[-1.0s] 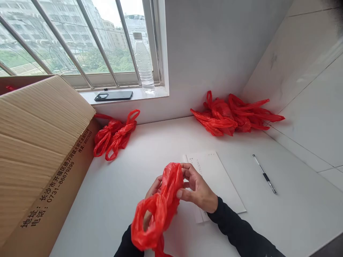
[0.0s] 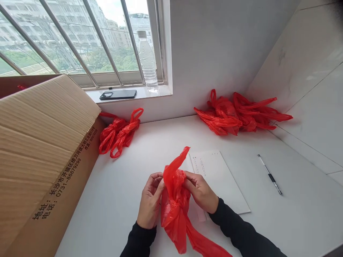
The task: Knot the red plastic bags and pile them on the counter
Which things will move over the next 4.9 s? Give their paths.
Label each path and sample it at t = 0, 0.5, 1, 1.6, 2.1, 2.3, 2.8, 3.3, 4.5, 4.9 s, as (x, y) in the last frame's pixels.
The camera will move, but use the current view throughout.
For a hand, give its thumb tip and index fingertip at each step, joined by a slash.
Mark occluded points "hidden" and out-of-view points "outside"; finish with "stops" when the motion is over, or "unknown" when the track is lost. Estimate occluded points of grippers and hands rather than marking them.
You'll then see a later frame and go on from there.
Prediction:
knotted red plastic bag: (175, 200) (175, 195) (178, 196) (168, 187) (178, 187) (171, 187) (176, 182) (170, 185) (170, 176) (172, 177)
left hand: (166, 180)/(165, 174) (177, 190)/(174, 175) (174, 190)/(170, 172) (162, 181)/(157, 167) (172, 184)/(173, 173) (169, 183)/(167, 171) (170, 183)/(172, 171) (169, 185)/(169, 177) (169, 183)/(168, 173) (166, 181)/(167, 171)
right hand: (181, 178)/(174, 183) (180, 183)/(178, 174) (175, 190)/(177, 171) (176, 187)/(175, 167) (186, 172)/(177, 174) (181, 180)/(174, 170) (183, 174)/(178, 168) (179, 183)/(175, 169) (183, 176)/(180, 166) (181, 177)/(181, 166)

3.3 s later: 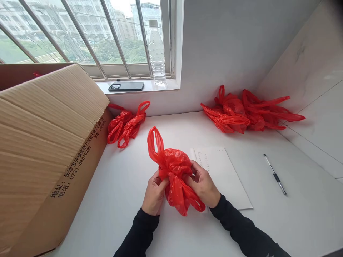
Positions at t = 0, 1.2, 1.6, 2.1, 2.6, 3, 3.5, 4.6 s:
knotted red plastic bag: (176, 175) (175, 167) (176, 169) (168, 169) (173, 168) (169, 167) (162, 164) (168, 165)
left hand: (173, 176)/(173, 169) (173, 174)/(172, 165) (170, 171)/(171, 163) (174, 178)/(176, 169) (180, 181)/(176, 168) (179, 181)/(173, 166) (172, 174)/(165, 164) (180, 181)/(173, 171)
right hand: (183, 174)/(180, 162) (187, 168)/(184, 159) (186, 169)/(185, 159) (183, 178)/(177, 161) (183, 173)/(181, 160) (182, 175)/(177, 168) (177, 186)/(178, 161) (184, 171)/(182, 161)

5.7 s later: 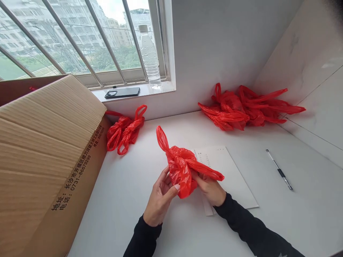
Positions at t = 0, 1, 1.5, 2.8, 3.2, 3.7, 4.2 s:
knotted red plastic bag: (181, 168) (180, 168) (181, 166) (181, 169) (177, 182) (180, 187) (182, 189)
left hand: (180, 184)/(177, 163) (180, 182)/(181, 170) (183, 185)/(181, 167) (168, 174)/(176, 171) (170, 177)/(171, 168) (174, 179)/(173, 170) (176, 180)/(175, 171)
right hand: (190, 169)/(181, 170) (188, 172)/(181, 170) (190, 168)/(184, 170) (188, 176)/(187, 170) (193, 169)/(186, 164) (187, 172)/(181, 175) (188, 171)/(185, 181)

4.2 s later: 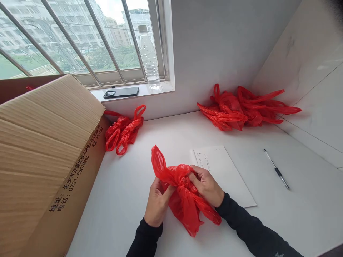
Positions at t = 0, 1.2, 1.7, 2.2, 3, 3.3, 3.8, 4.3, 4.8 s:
knotted red plastic bag: (182, 188) (174, 181) (139, 120) (140, 120) (145, 124) stops
knotted red plastic bag: (227, 119) (227, 119) (227, 119) (227, 119) (227, 119) (227, 119) (224, 114) (169, 169) (180, 180)
left hand: (176, 180)/(174, 171) (174, 174)/(168, 168) (145, 126)/(137, 117) (146, 128)/(140, 120) (128, 123)/(119, 123) (139, 125)/(129, 120) (157, 146)/(152, 138) (159, 163)/(168, 159) (172, 176)/(178, 174)
right hand: (187, 171)/(185, 181) (183, 178)/(177, 164) (190, 166)/(182, 160) (192, 161)/(184, 158) (190, 159)/(184, 159) (201, 150)/(194, 150) (214, 126)/(212, 120) (187, 179)/(178, 176) (186, 165)/(182, 165)

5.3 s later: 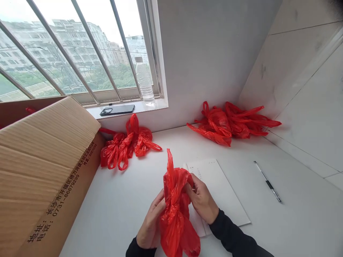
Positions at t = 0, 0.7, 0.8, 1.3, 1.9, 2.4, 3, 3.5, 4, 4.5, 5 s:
knotted red plastic bag: (176, 205) (178, 211) (179, 210) (170, 208) (174, 204) (175, 203) (172, 201) (168, 198) (168, 191) (171, 194) (172, 193)
left hand: (170, 199)/(173, 184) (173, 202)/(173, 189) (173, 201)/(173, 187) (168, 196)/(170, 184) (172, 198)/(177, 193) (171, 195)/(178, 196) (169, 196)/(173, 190) (163, 194)/(167, 186) (172, 199)/(171, 188) (172, 200)/(173, 196) (173, 199)/(175, 197)
right hand: (185, 181)/(180, 182) (177, 203)/(178, 183) (178, 198)/(180, 182) (183, 185)/(180, 173) (185, 182)/(182, 175) (186, 180)/(184, 178) (184, 183)/(180, 184) (178, 199)/(175, 189) (179, 193)/(177, 178) (181, 190)/(179, 183) (182, 188)/(179, 181)

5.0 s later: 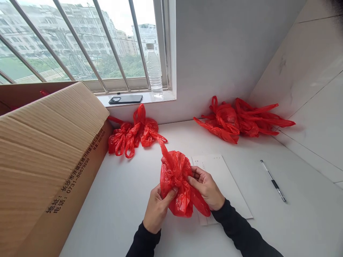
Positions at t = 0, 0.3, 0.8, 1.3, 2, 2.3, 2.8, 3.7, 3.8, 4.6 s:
knotted red plastic bag: (177, 181) (173, 179) (181, 175) (178, 172) (175, 171) (175, 170) (173, 171) (186, 176) (186, 175) (179, 190)
left hand: (178, 187)/(179, 185) (172, 182)/(172, 174) (182, 194)/(181, 173) (180, 190)/(179, 174) (175, 184)/(171, 169) (179, 187)/(174, 170) (176, 184)/(170, 173) (182, 192)/(183, 175) (173, 186)/(175, 169) (175, 184)/(175, 172)
right hand: (187, 177)/(184, 171) (183, 186)/(180, 170) (187, 180)/(185, 165) (183, 187)/(181, 167) (182, 186)/(178, 169) (186, 178)/(181, 164) (182, 187)/(181, 166) (194, 168)/(189, 164) (194, 170)/(191, 166) (189, 175)/(185, 168)

